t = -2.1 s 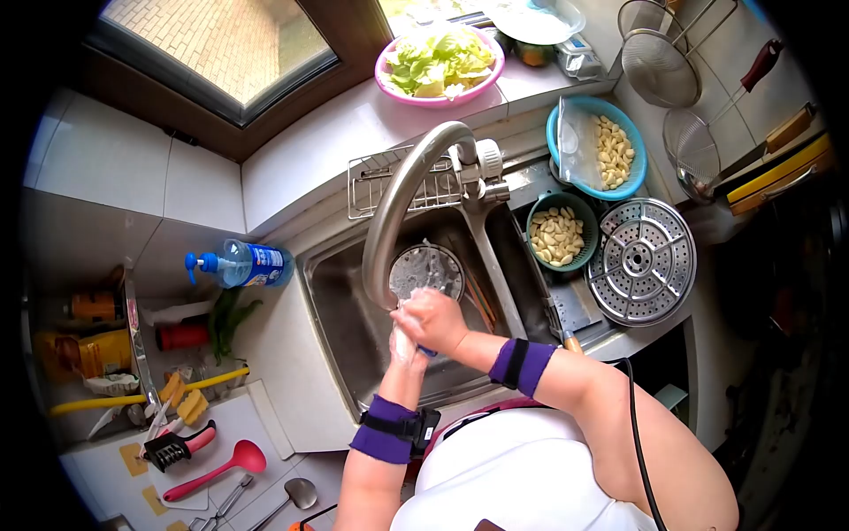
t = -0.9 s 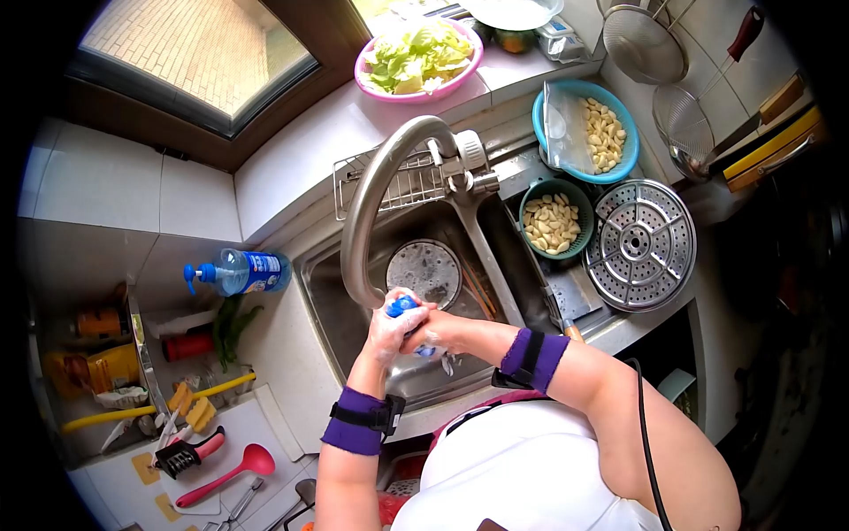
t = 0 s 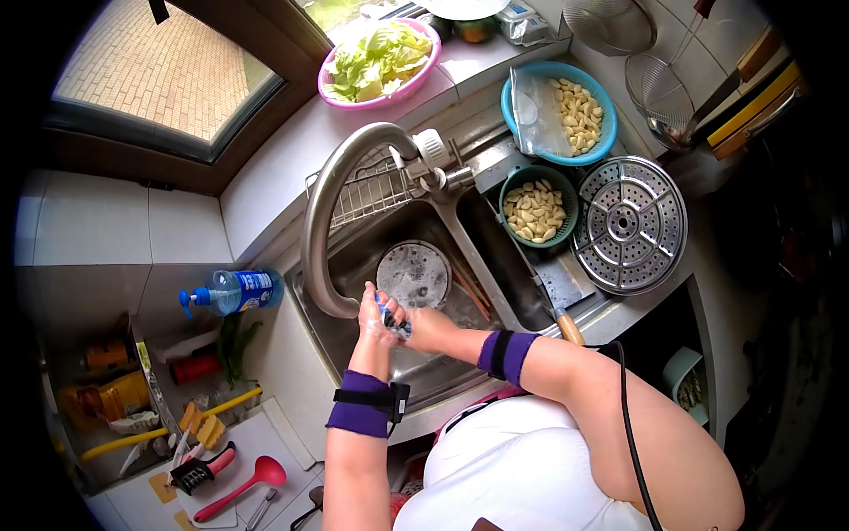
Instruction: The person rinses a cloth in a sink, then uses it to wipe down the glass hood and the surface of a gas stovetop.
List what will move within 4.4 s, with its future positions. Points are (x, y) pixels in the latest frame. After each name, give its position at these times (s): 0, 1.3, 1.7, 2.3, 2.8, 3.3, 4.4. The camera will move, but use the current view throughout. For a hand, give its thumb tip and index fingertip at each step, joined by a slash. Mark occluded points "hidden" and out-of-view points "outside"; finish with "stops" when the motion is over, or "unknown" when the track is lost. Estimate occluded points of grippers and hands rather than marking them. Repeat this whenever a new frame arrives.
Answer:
blue and grey cloth: (391, 320) (389, 319) (414, 323) (395, 304) (400, 285) (410, 274) (388, 298)
left hand: (365, 281)/(380, 302) (382, 299)/(400, 292) (387, 296)/(410, 292) (354, 279)/(375, 281) (359, 263)/(382, 265) (370, 249)/(386, 255) (377, 288)/(386, 282)
right hand: (398, 343)/(408, 328) (371, 319)/(391, 308) (396, 286)/(414, 290) (452, 153)/(462, 168) (455, 149)/(464, 164) (457, 149)/(465, 165) (389, 317)/(385, 258)

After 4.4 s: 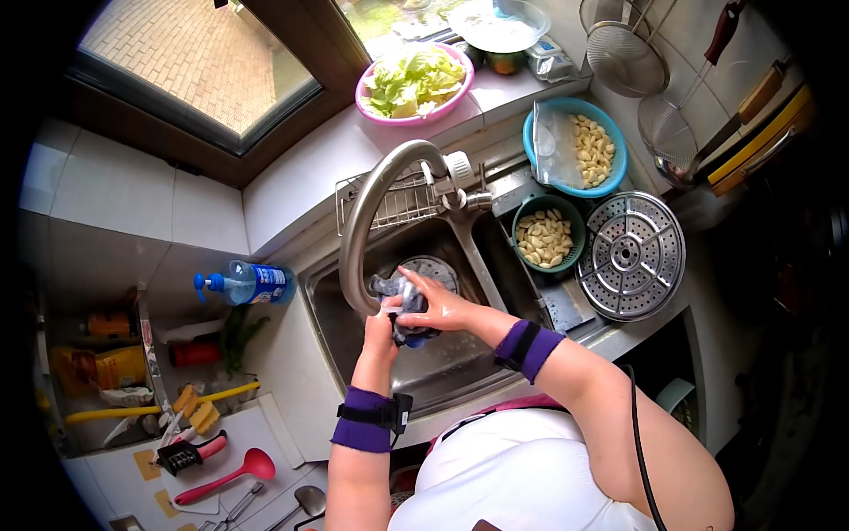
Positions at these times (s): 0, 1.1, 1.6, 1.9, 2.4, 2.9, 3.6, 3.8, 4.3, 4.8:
blue and grey cloth: (402, 305) (415, 303) (410, 292) (417, 275) (396, 281) (406, 295) (410, 303) (407, 302) (412, 303) (406, 307)
left hand: (392, 295)/(401, 291) (398, 297)/(409, 293) (400, 279)/(422, 277) (394, 270)/(422, 274) (362, 284)/(392, 267) (390, 303)/(404, 293) (390, 291)/(410, 297) (380, 293)/(407, 293) (368, 296)/(391, 303) (334, 284)/(376, 290)
right hand: (402, 322)/(403, 267) (408, 294)/(418, 302) (412, 286)/(420, 295) (422, 266)/(421, 261) (408, 314)/(415, 297) (410, 298)/(402, 283) (406, 311)/(412, 318) (405, 304)/(413, 312) (427, 326)/(427, 287) (434, 321)/(424, 281)

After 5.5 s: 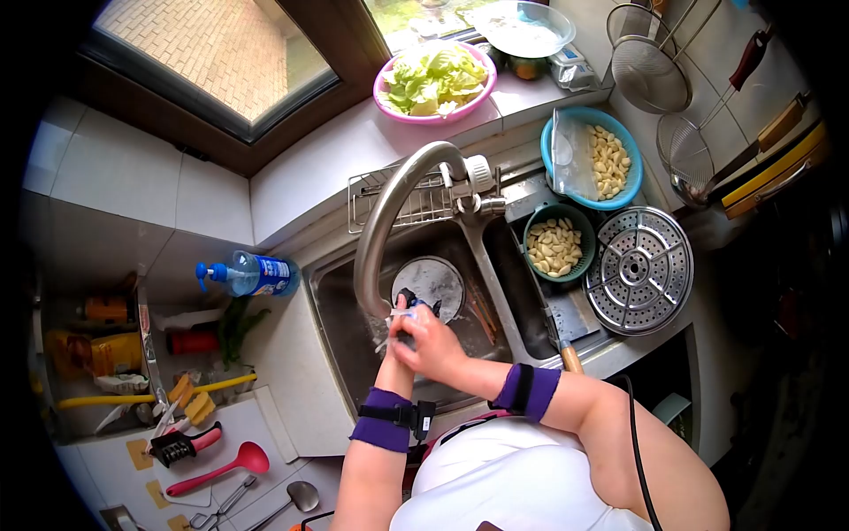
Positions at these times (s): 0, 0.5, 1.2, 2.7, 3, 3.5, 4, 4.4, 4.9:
blue and grey cloth: (411, 312) (419, 308) (409, 306) (411, 289) (400, 288) (417, 291) (407, 303) (391, 308) (413, 307)
left hand: (399, 301)/(414, 307) (395, 295)/(417, 294) (402, 305)/(398, 284) (421, 322)/(391, 285) (391, 290)/(407, 283) (391, 280)/(419, 280) (379, 290)/(405, 283) (379, 310)/(409, 300) (391, 303)/(409, 309)
right hand: (395, 345)/(397, 333) (410, 307)/(416, 304) (422, 302)/(430, 291) (421, 294)/(408, 295) (401, 305)/(412, 295) (404, 288)/(416, 293) (396, 297)/(410, 294) (368, 301)/(384, 287) (413, 297)/(415, 287)

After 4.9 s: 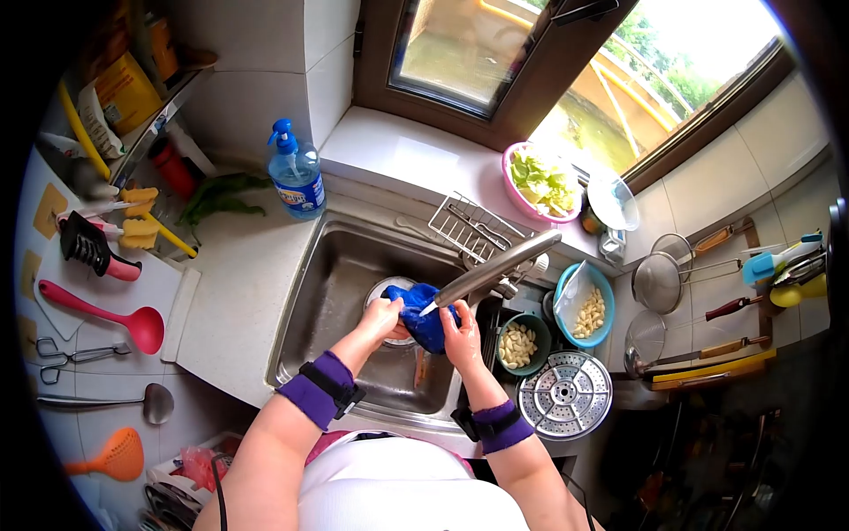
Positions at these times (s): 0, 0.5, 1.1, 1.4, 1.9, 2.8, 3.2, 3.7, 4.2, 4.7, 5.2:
blue and grey cloth: (423, 315) (425, 316) (415, 312) (413, 303) (414, 323) (440, 317) (433, 322) (413, 318) stops
left hand: (402, 299)/(407, 314) (432, 308)/(431, 297) (411, 296)/(415, 305) (404, 292)/(411, 297) (409, 291)/(426, 302) (433, 321)/(444, 310) (408, 323)/(404, 303) (426, 303)/(420, 294) (435, 283)/(442, 285) (405, 293)/(413, 294) (405, 286)/(420, 294)
right hand: (442, 308)/(444, 302) (437, 335)/(449, 314) (408, 316)/(414, 317) (404, 308)/(411, 311) (421, 298)/(422, 302) (437, 323)/(444, 302) (458, 310)/(464, 308) (412, 337)/(415, 327) (412, 334)/(411, 317) (397, 330)/(420, 315) (422, 309)/(418, 309)

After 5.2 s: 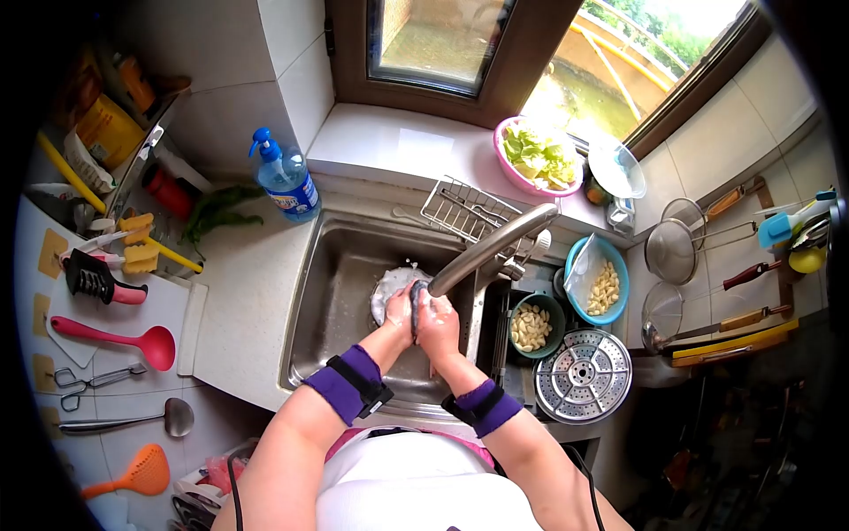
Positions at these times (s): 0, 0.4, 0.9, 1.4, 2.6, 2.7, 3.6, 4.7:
blue and grey cloth: (418, 305) (424, 316) (435, 319) (412, 293) (426, 304) (422, 314) (426, 306) (423, 307)
left hand: (407, 278)/(422, 284) (418, 289)/(428, 293) (434, 302)/(434, 287) (397, 307)/(394, 302) (409, 276)/(423, 286) (404, 276)/(427, 283) (418, 287)/(409, 278) (406, 278)/(424, 278)
right hand: (421, 300)/(419, 300) (439, 289)/(436, 292) (445, 289)/(426, 295) (423, 284)/(417, 272) (418, 291)/(418, 291) (427, 282)/(428, 290) (437, 298)/(439, 297) (442, 288)/(439, 298)

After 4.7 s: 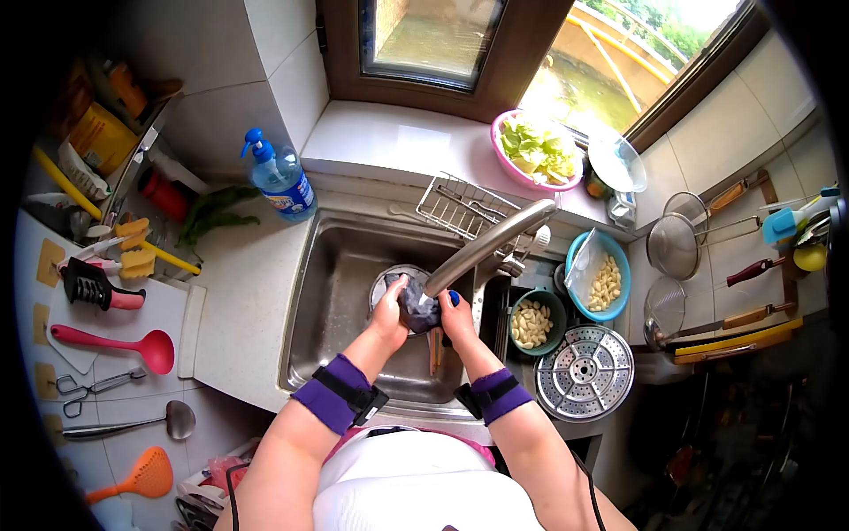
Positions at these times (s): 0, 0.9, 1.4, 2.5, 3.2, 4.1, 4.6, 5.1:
blue and grey cloth: (421, 305) (412, 307) (414, 295) (418, 300) (391, 299) (422, 299) (418, 303) (428, 307)
left hand: (403, 276)/(421, 277) (415, 314)/(402, 296) (375, 277)/(384, 269) (411, 276)/(418, 285) (370, 288)/(376, 298) (412, 300)/(413, 281) (407, 275)/(403, 278) (439, 274)/(431, 282)
right hand: (440, 286)/(438, 296) (425, 305)/(414, 308) (426, 315)/(447, 295) (412, 298)/(413, 298) (407, 280)/(412, 277) (446, 294)/(453, 272) (421, 304)/(413, 297) (418, 298)/(412, 318)

